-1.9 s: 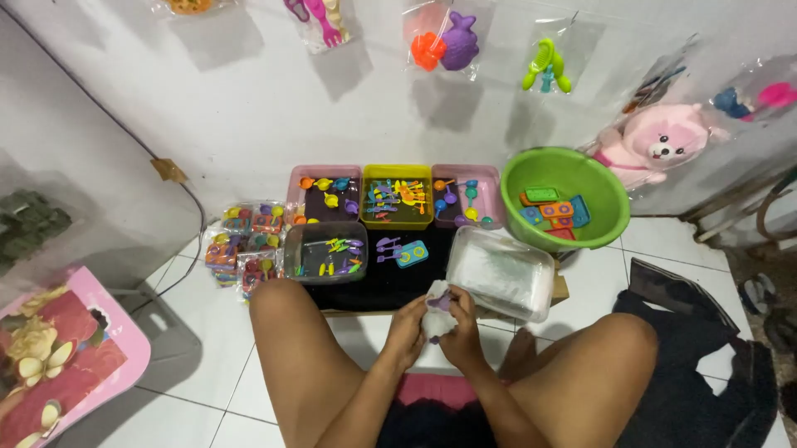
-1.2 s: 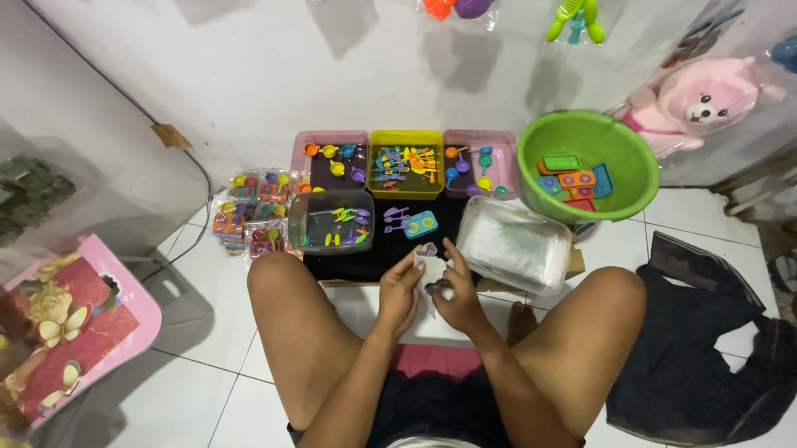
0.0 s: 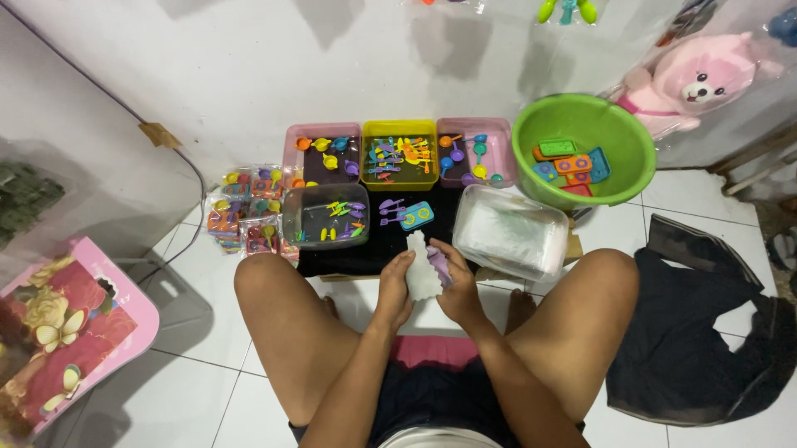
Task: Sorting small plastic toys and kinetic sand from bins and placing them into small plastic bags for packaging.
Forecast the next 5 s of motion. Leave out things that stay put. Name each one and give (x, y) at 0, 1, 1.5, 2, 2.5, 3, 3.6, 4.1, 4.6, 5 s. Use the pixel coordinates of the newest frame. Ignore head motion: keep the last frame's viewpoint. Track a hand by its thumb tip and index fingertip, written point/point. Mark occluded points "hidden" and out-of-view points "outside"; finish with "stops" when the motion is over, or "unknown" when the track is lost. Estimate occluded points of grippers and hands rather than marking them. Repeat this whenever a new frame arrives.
left hand: (411, 250)/(417, 255) (423, 261)/(429, 256) (413, 260)/(416, 252) (428, 263)/(428, 262) (426, 262)/(426, 268) (420, 257)/(421, 253) (418, 256)/(411, 249) (425, 257)/(425, 261) (426, 258)/(427, 253) (419, 257)/(418, 257)
right hand: (429, 281)/(424, 263) (448, 256)/(448, 260) (435, 261)/(438, 260) (443, 261)/(447, 253) (437, 266)/(441, 255) (430, 281)/(433, 248) (420, 283)/(426, 257) (427, 266)/(434, 259) (424, 274)/(432, 255) (419, 280)/(426, 258)

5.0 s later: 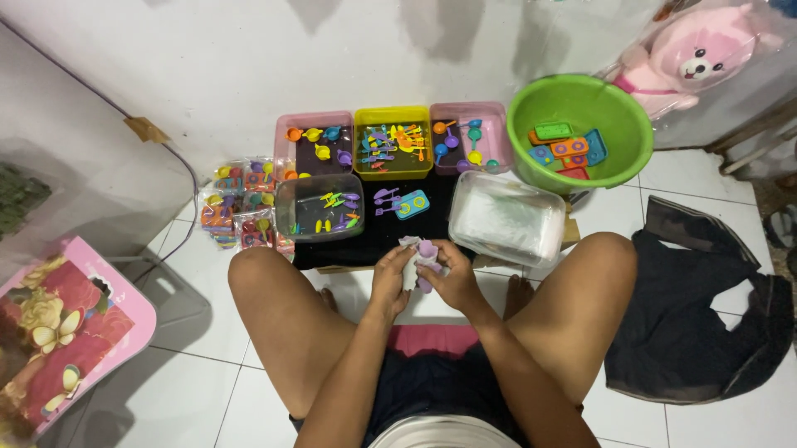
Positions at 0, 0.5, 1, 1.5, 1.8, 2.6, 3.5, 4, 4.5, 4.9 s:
right hand: (415, 270)/(420, 248) (438, 244)/(440, 237) (432, 250)/(439, 231) (418, 262)/(425, 244) (419, 264)/(418, 247) (421, 268)/(422, 233) (423, 266)/(426, 233) stops

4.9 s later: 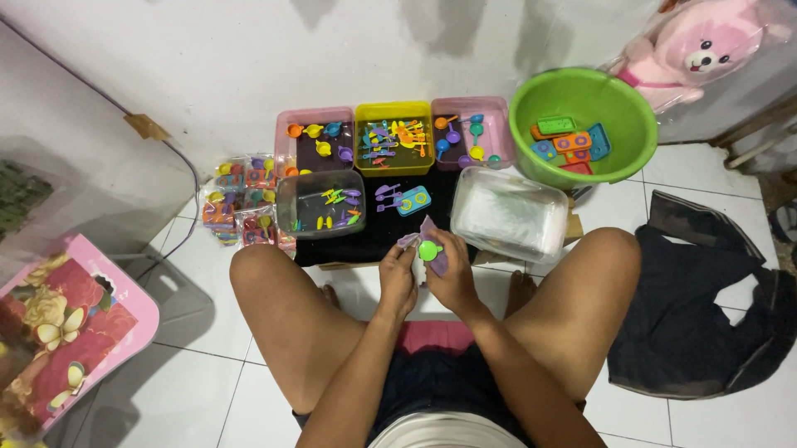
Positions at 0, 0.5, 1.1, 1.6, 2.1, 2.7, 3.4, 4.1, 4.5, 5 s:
purple and white cloth: (425, 245) (413, 246) (422, 249) (422, 246) (422, 252) (416, 245) (433, 245) (430, 241) (443, 218) (410, 165)
small green toy pot: (428, 250) (441, 243) (430, 248) (429, 253) (437, 250) (413, 237) hidden hidden hidden hidden
left hand: (413, 242)/(410, 238) (399, 236)/(407, 233) (390, 238)/(428, 234) (396, 238)/(422, 233) (398, 239)/(420, 239) (400, 239)/(401, 229) (419, 243)/(416, 235) (428, 250)/(421, 238) (425, 224)/(418, 209) (405, 145)/(413, 156)
right hand: (427, 268)/(431, 225) (437, 253)/(440, 228) (429, 256)/(433, 234) (421, 262)/(425, 245) (425, 260)/(430, 243) (457, 232)/(449, 258) (420, 261)/(437, 240) (419, 251)/(439, 234) (434, 231)/(443, 209) (418, 187)/(419, 153)

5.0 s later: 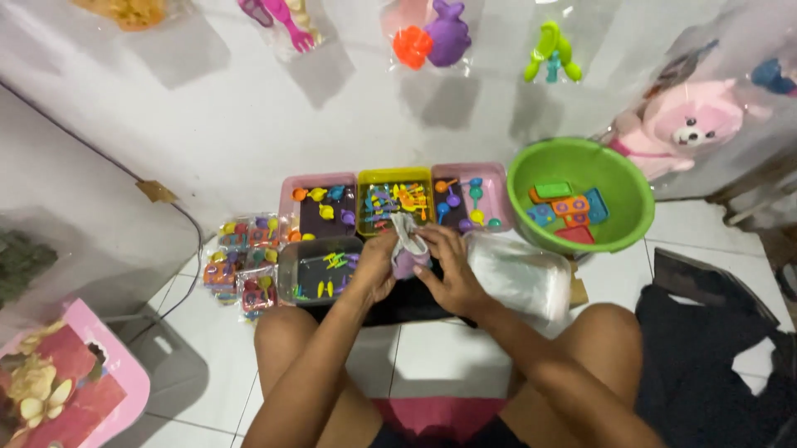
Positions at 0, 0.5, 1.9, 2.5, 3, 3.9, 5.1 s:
purple and white cloth: (406, 246) (430, 235) (431, 236) (436, 243) (435, 248) (434, 250) (431, 255)
small green toy pot: hidden (415, 226) hidden (421, 243) (428, 239) stops
left hand: (401, 227)/(410, 236) (408, 211)/(418, 223) (429, 244)/(420, 224) (410, 230)/(411, 226) (419, 237)/(421, 236) (425, 244)/(427, 238) (420, 244)/(427, 237)
right hand: (414, 269)/(414, 238) (430, 252)/(431, 238) (409, 263)/(431, 245) (447, 245)/(436, 248) (431, 248)/(426, 234) (442, 228)/(438, 237) (438, 234)/(435, 236)

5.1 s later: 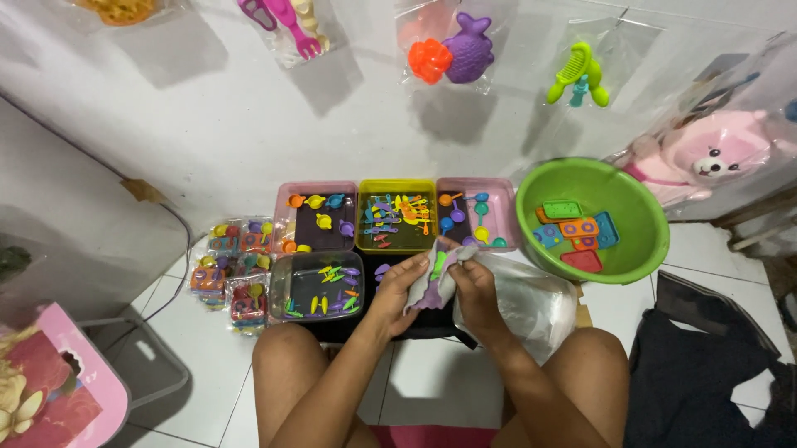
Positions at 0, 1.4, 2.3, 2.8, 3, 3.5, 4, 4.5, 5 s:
purple and white cloth: (436, 276) (438, 269) (433, 261) (435, 256) (435, 260) stops
left hand: (425, 262)/(431, 255) (425, 261)/(429, 250) (412, 255)/(416, 249) (428, 257)/(426, 250) (430, 260)/(427, 251) (425, 261)/(423, 260) (425, 260)/(425, 262) (427, 260)/(432, 261) (426, 259)/(433, 264)
right hand: (446, 257)/(442, 259) (451, 259)/(447, 275) (431, 273)/(434, 272) (435, 270)/(431, 265) (432, 271)/(431, 265) (431, 264)/(431, 265) (427, 268)/(427, 264) (439, 262)/(436, 275) (439, 256)/(440, 273)

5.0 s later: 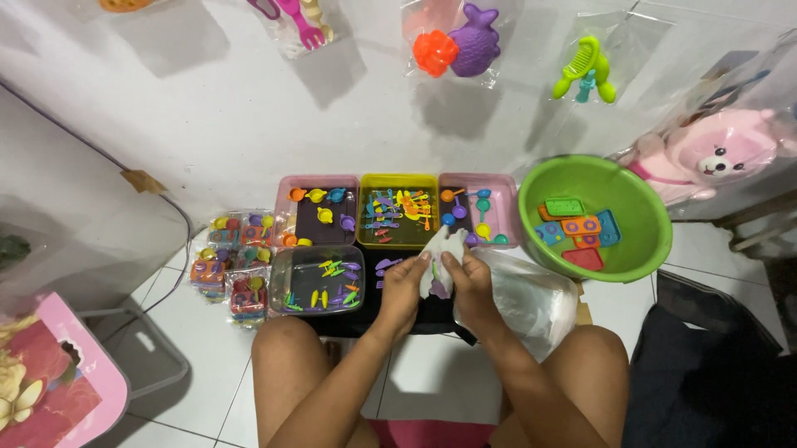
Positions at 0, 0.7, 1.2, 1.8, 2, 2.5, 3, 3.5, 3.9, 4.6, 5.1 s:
purple and white cloth: (442, 259) (453, 254) (445, 264) (496, 245) (492, 244) (486, 254) (480, 262) (477, 261) (455, 269) (446, 257) (434, 254)
small green toy pot: (435, 268) (435, 263) (436, 259) (391, 248) (415, 269) (410, 280) (404, 284) (404, 284) (404, 284) hidden hidden
left hand: (429, 257)/(436, 262) (443, 277)/(438, 246) (434, 275)/(437, 246) (396, 260)/(379, 240) (419, 280)/(406, 272) (413, 284)/(399, 272) (333, 286)/(328, 284) (352, 295)/(342, 281) (363, 267)/(360, 266) (451, 291)/(435, 252) (398, 255)/(424, 243)
right hand: (442, 254)/(443, 270) (440, 249)/(444, 267) (455, 250)/(443, 260) (541, 227)/(516, 215) (546, 235)/(522, 215) (495, 255)/(493, 231) (502, 236)/(491, 234) (499, 235)/(492, 234) (468, 251)/(464, 243) (457, 259)/(458, 264) (417, 272)/(409, 279)

